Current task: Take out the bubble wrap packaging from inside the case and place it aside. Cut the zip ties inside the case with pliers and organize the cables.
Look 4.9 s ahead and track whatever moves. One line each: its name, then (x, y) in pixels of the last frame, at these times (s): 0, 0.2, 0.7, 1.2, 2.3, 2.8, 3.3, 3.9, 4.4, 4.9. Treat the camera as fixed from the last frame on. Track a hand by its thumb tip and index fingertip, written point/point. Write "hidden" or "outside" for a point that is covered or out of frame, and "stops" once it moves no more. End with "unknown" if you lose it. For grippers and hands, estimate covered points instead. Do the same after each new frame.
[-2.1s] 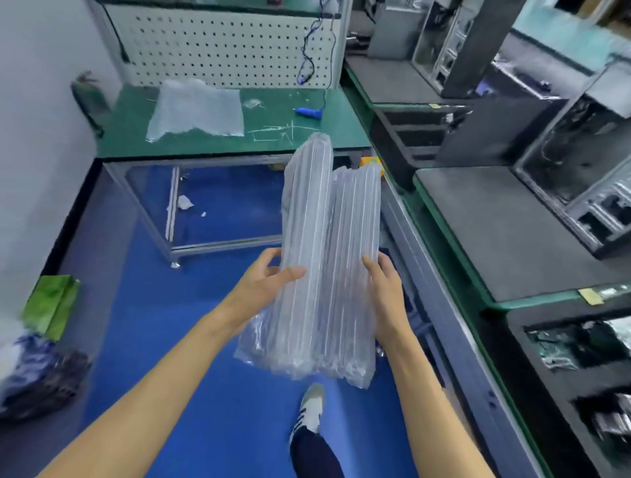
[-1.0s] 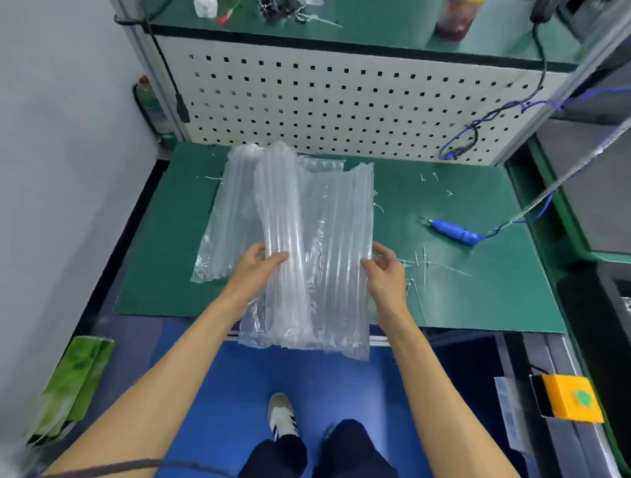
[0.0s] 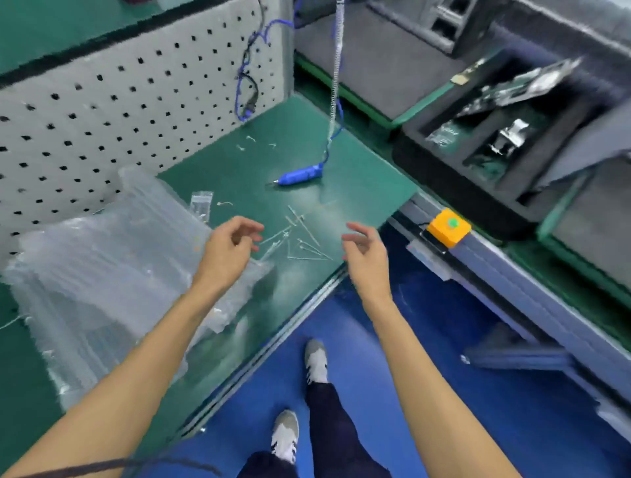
left hand: (241, 245)/(261, 232) (352, 276)/(378, 270) outside outside outside outside outside outside outside outside
right hand: (348, 244)/(346, 227) (479, 313)/(478, 294) outside unknown

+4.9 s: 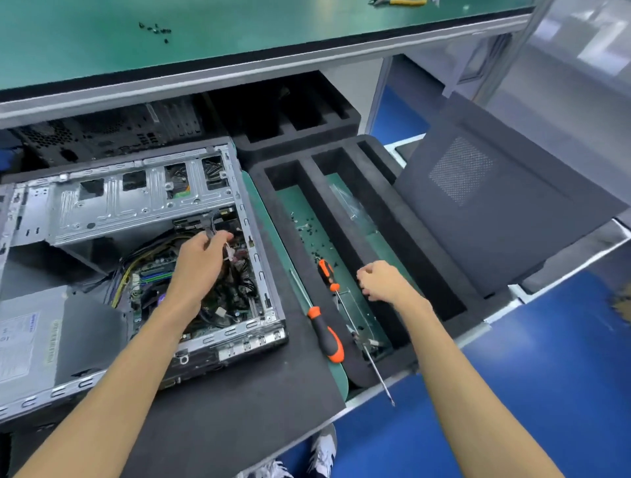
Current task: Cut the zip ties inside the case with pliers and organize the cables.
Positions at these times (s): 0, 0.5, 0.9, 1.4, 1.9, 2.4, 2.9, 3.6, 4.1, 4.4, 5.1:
gray-handled cutting pliers: (367, 340) (367, 340) (379, 334) (343, 273) (229, 176) (285, 202) (246, 268) (210, 295) (216, 301) (234, 285) (220, 300)
black cable bundle: (227, 271) (232, 270) (233, 278) (228, 279) (197, 287) (220, 275) (185, 240) (174, 239) (160, 264) (140, 263) (177, 257)
white zip tie: hidden hidden hidden hidden hidden hidden (155, 223) (144, 235) (144, 239) (142, 233) (170, 236)
left hand: (223, 230)/(233, 236) (222, 221)/(239, 233) (222, 223)/(241, 239) (212, 226)/(230, 251) (196, 207)/(212, 206) (225, 250)/(203, 260) (158, 234)/(179, 234) (166, 246)/(175, 237) (153, 246)/(162, 240) (142, 249)/(148, 244) (163, 231)/(184, 241)
right hand: (366, 277)/(364, 285) (370, 347)/(354, 322) (367, 329)/(357, 321) (345, 252)/(343, 267) (202, 141)/(187, 151) (272, 172)/(260, 184) (212, 245)/(203, 274) (171, 281)/(173, 325) (179, 296)/(185, 338) (197, 281)/(201, 321) (181, 294)/(194, 330)

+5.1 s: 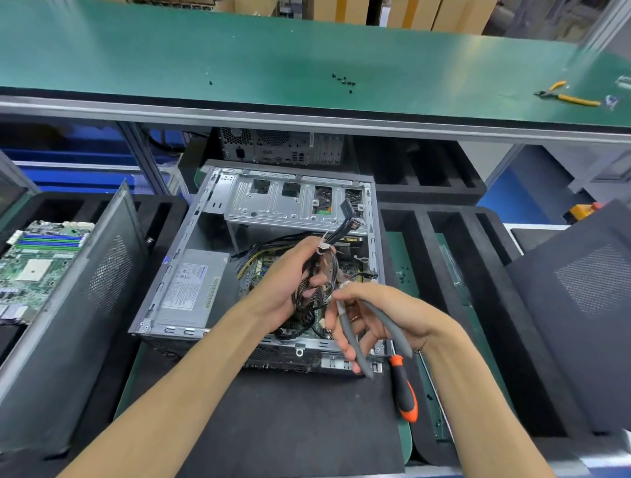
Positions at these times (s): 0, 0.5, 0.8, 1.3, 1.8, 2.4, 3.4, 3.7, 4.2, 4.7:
gray-handled cutting pliers: (359, 315) (361, 314) (359, 313) (339, 314) (344, 303) (344, 289) (338, 281) (344, 278) (345, 286) (348, 282)
black cable bundle: (320, 264) (322, 268) (324, 266) (325, 267) (323, 261) (310, 248) (328, 231) (322, 241) (319, 242) (295, 230)
white zip tie: (323, 245) (329, 245) (330, 245) (335, 227) (337, 216) (300, 199) (317, 195) (327, 208) hidden hidden
left hand: (322, 240)/(330, 253) (329, 240)/(337, 253) (327, 242)/(338, 254) (327, 235)/(338, 239) (326, 232)/(325, 243) (315, 222)/(325, 237) (324, 208)/(330, 233) (324, 213)/(335, 227) (327, 215)/(326, 241) (301, 198)/(309, 214)
right hand: (329, 297)/(329, 331) (332, 297)/(332, 325) (331, 302)/(334, 330) (315, 302)/(319, 321) (312, 292)/(342, 301) (314, 280)/(344, 289) (315, 269)/(344, 283) (328, 280)/(349, 292) (316, 284)/(342, 293) (338, 282)/(361, 297)

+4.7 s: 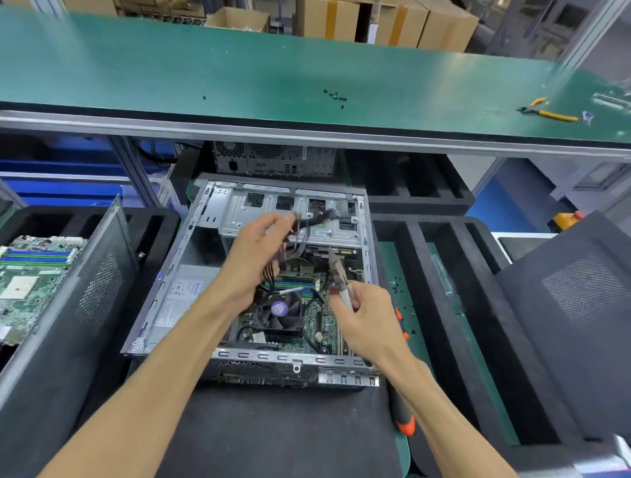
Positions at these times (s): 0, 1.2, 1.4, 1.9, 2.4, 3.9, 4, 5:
gray-handled cutting pliers: (344, 296) (494, 362) (472, 374) stops
black cable bundle: (292, 246) (423, 290) (424, 289) (397, 299) (369, 280) (332, 272) (330, 266) (404, 277)
white zip tie: hidden (389, 246) (391, 247) (353, 233) (430, 215) hidden hidden hidden
left hand: (297, 214)/(306, 230) (414, 256)/(419, 258) (413, 257)/(418, 257) (390, 254)/(407, 260) (361, 259)/(368, 242) (307, 237)/(307, 239) (291, 234)/(292, 233) (349, 257)/(351, 262)
right hand: (335, 297)/(358, 312) (482, 348)/(497, 357) (472, 366)/(486, 365) (427, 265)/(417, 265) (408, 236)/(392, 240) (377, 258)/(357, 273) (380, 255)/(361, 269) (479, 223)/(474, 227)

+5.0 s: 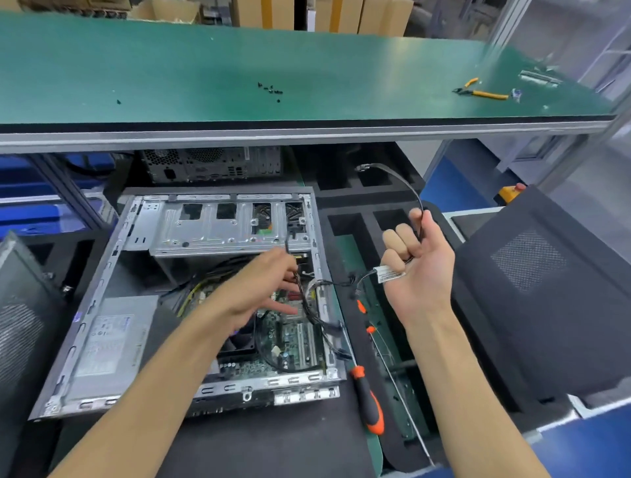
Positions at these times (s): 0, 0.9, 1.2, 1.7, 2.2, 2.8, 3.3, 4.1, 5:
black cable bundle: (350, 281) (426, 250) (433, 251) (456, 237) (469, 251) (427, 260) (430, 307) stops
left hand: (295, 265)/(298, 269) (394, 182)/(401, 176) (400, 175)/(408, 170) (402, 196)/(408, 191) (416, 247)/(420, 245) (404, 267)/(411, 267) (392, 262)/(395, 262) (232, 287)/(255, 277) (244, 354)/(241, 294)
right hand: (419, 215)/(413, 221) (464, 232)/(463, 239) (440, 245)/(432, 252) (470, 245)/(457, 247) (472, 254)/(465, 255) (430, 271)/(420, 276) (445, 254)/(443, 263) (292, 267)/(277, 264) (274, 346)/(282, 352)

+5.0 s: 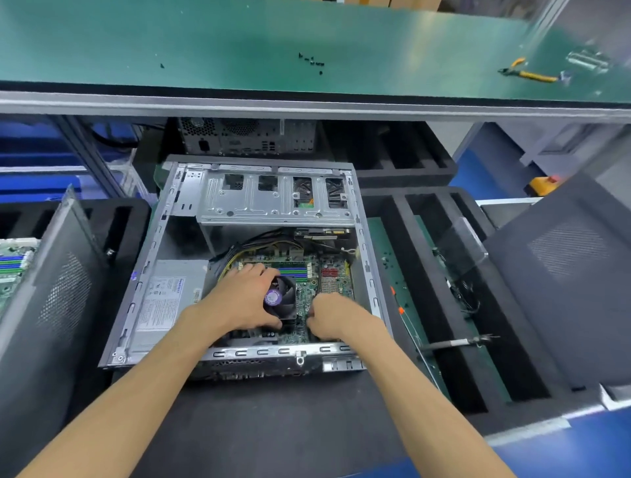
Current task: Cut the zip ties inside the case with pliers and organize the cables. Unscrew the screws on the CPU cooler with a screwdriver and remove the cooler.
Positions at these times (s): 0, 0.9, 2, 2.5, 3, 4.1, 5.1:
large orange and black screwdriver: (392, 350) (392, 350) (324, 250) (318, 253) (298, 254) (302, 260) (316, 259)
left hand: (285, 324)/(280, 266) (434, 308)/(444, 313) (297, 327)/(295, 268) stops
right hand: (313, 319)/(321, 324) (416, 354)/(428, 358) (341, 196)/(327, 215) (332, 200)/(314, 221) (297, 209)/(277, 212) (295, 218)/(286, 224) (313, 197)/(307, 229)

